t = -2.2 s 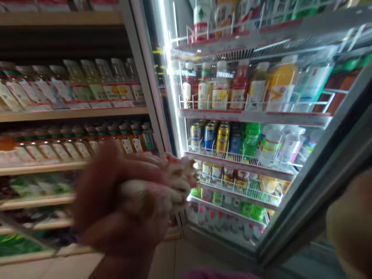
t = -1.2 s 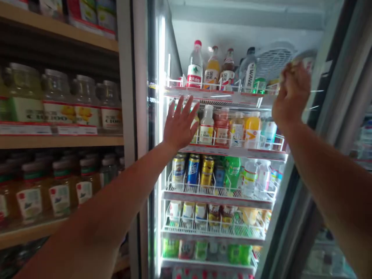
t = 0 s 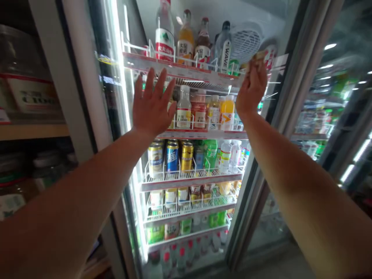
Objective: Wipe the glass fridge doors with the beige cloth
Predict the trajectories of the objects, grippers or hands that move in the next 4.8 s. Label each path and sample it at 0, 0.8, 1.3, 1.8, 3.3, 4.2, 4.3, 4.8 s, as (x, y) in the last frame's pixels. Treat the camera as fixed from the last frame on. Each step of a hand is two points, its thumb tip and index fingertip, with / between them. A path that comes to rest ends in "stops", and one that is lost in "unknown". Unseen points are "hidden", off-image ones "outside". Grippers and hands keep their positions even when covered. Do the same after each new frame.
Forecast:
beige cloth: (256, 62) (218, 69) (245, 77) (216, 62) (225, 108) (187, 113) (190, 111) (198, 74)
left hand: (179, 105)/(175, 80) (171, 105)/(173, 79) (174, 109)/(164, 86) (163, 106)/(152, 87) (168, 123)/(155, 104) (165, 124)/(152, 106) (164, 124)/(154, 106) (164, 124)/(157, 106)
right hand: (244, 77)/(242, 64) (223, 89)/(215, 77) (234, 96)/(232, 80) (210, 91)/(203, 71) (231, 120)/(225, 108) (198, 128)/(185, 115) (201, 124)/(188, 112) (197, 101)/(187, 82)

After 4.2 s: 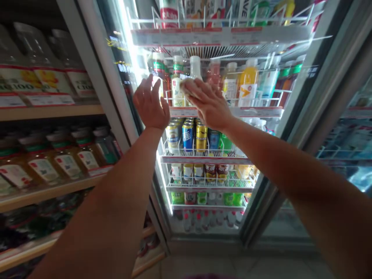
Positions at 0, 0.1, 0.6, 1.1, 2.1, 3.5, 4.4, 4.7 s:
beige cloth: (188, 85) (191, 82) (196, 33) (197, 24) (298, 64) (215, 89) (272, 91) (238, 117)
right hand: (202, 101)/(187, 87) (205, 97)/(190, 84) (199, 69)/(186, 46) (205, 60)/(189, 42) (274, 90)/(279, 69) (210, 115)/(203, 97) (259, 114)/(258, 96) (237, 132)/(230, 122)

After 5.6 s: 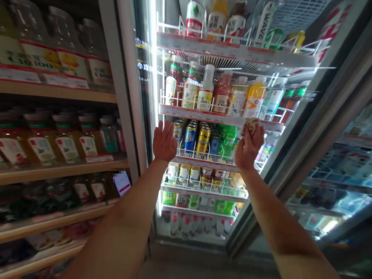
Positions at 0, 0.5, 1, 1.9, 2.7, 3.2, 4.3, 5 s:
beige cloth: (252, 126) (212, 122) (178, 130) (243, 156) (231, 138) (198, 148) (243, 170) (184, 187)
left hand: (176, 138)/(174, 122) (175, 139)/(174, 123) (176, 139)/(174, 124) (176, 138)/(173, 123) (176, 138)/(173, 124) (175, 139)/(173, 124) (170, 167)/(164, 154) (170, 167)/(164, 155)
right hand: (241, 143)/(244, 128) (209, 139)/(206, 123) (187, 142)/(178, 131) (243, 166)/(242, 155) (227, 153)/(225, 141) (198, 163)/(191, 154) (233, 181)/(235, 171) (195, 192)/(186, 186)

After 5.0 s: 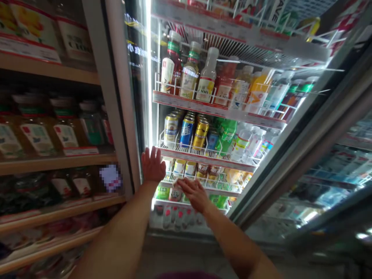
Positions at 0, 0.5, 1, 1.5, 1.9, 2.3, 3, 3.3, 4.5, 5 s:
beige cloth: (180, 184) (212, 184) (244, 183) (206, 178) (185, 172) (199, 146) (196, 139) (221, 82) (210, 71) (251, 49)
left hand: (165, 163)/(159, 149) (166, 162)/(159, 149) (166, 162)/(160, 149) (165, 163)/(160, 150) (165, 163)/(162, 150) (164, 163)/(161, 150) (178, 85)/(179, 65) (179, 88)/(181, 64) stops
right hand: (191, 189)/(181, 183) (218, 191)/(211, 183) (242, 190)/(242, 179) (210, 184)/(203, 176) (187, 182)/(180, 174) (198, 160)/(192, 149) (201, 145)/(194, 134) (213, 110)/(210, 90) (219, 88)/(208, 69) (251, 76)/(252, 49)

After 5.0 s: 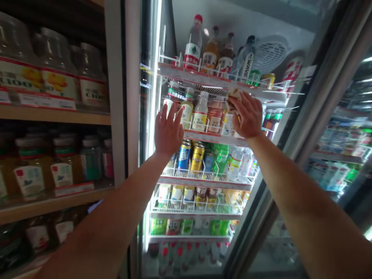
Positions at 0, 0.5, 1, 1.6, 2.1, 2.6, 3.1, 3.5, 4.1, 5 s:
beige cloth: (234, 96) (252, 94) (261, 94) (284, 111) (266, 100) (195, 101) (191, 99) (182, 86) (213, 112) (211, 121)
left hand: (181, 126)/(184, 108) (183, 108)/(183, 92) (183, 102)/(185, 80) (182, 105)/(186, 83) (190, 106)/(188, 87) (191, 108)/(190, 87) (200, 122)/(197, 110) (194, 112)/(195, 92) (203, 125)/(215, 114) (203, 137)/(215, 132)
right hand: (237, 113)/(235, 96) (249, 113)/(247, 97) (254, 114)/(252, 100) (264, 121)/(271, 107) (255, 119)/(259, 103) (205, 111)/(197, 95) (229, 118)/(234, 98) (245, 125)/(250, 107) (248, 126)/(249, 108) (248, 126)/(249, 108)

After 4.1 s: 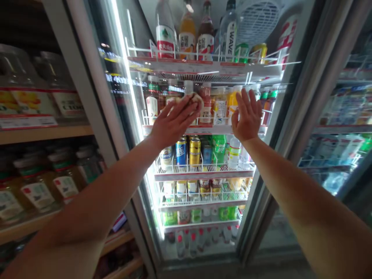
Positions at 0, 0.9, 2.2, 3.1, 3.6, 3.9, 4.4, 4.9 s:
beige cloth: (195, 103) (195, 113) (195, 125) (204, 104) (202, 101) (213, 122) (200, 139) (205, 148)
left hand: (186, 119)/(197, 105) (189, 132)/(201, 125) (188, 141)/(201, 129) (203, 126)/(215, 112) (202, 125)/(210, 110) (206, 137)/(217, 125) (196, 153)/(204, 140) (203, 163)/(209, 151)
right hand: (237, 112)/(236, 92) (237, 112)/(236, 91) (237, 112)/(235, 93) (237, 113)/(235, 92) (237, 113)/(235, 93) (235, 114)/(236, 96) (231, 134)/(234, 118) (230, 139)/(232, 122)

